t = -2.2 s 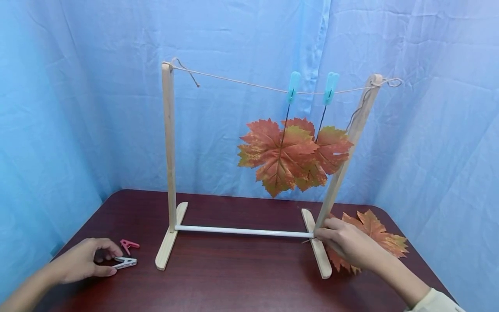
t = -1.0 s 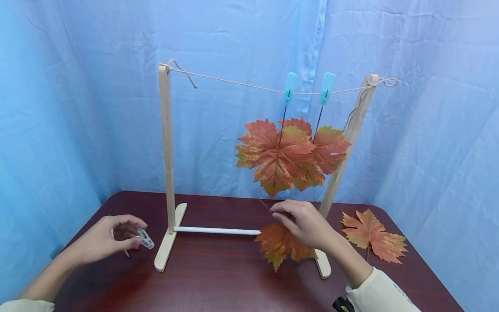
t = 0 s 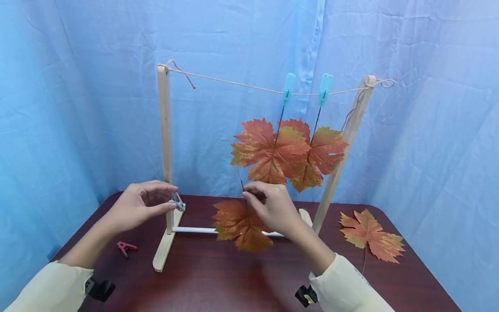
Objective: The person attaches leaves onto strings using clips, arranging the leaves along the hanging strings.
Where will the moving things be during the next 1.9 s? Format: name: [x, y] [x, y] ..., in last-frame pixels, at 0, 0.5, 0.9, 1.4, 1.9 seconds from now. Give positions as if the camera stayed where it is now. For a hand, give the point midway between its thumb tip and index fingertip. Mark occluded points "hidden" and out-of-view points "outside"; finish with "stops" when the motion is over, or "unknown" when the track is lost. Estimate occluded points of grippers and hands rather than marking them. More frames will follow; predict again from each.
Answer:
white clothespin: [179, 203] [186, 188] [190, 170] [191, 136] [200, 102]
orange artificial leaf: [242, 224] [234, 218] [233, 205] [234, 182] [239, 169]
left hand: [182, 198] [190, 183] [195, 166] [198, 129] [207, 92]
right hand: [246, 193] [239, 181] [237, 165] [237, 141] [241, 126]

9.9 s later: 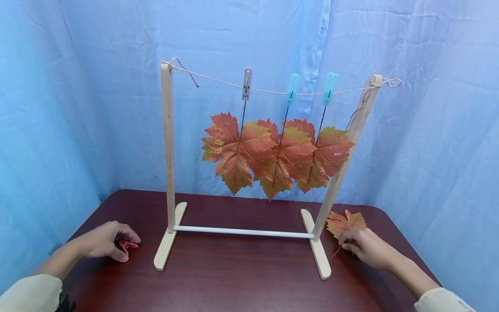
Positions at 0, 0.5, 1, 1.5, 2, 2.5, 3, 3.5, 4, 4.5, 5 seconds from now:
red clothespin: [127, 246] [128, 247] [131, 243] [142, 232] [158, 224] [171, 211] [183, 189] [188, 166] [195, 136] [199, 111] [198, 77]
orange artificial leaf: [348, 226] [344, 228] [342, 251] [322, 259] [299, 261] [267, 256] [234, 242] [212, 225] [211, 207] [210, 185] [211, 167]
left hand: [140, 250] [141, 253] [145, 246] [155, 235] [166, 226] [180, 213] [191, 192] [196, 164] [201, 134] [205, 109] [204, 73]
right hand: [343, 243] [340, 245] [326, 244] [306, 237] [282, 228] [254, 216] [234, 209] [221, 189] [216, 169] [215, 150] [215, 132]

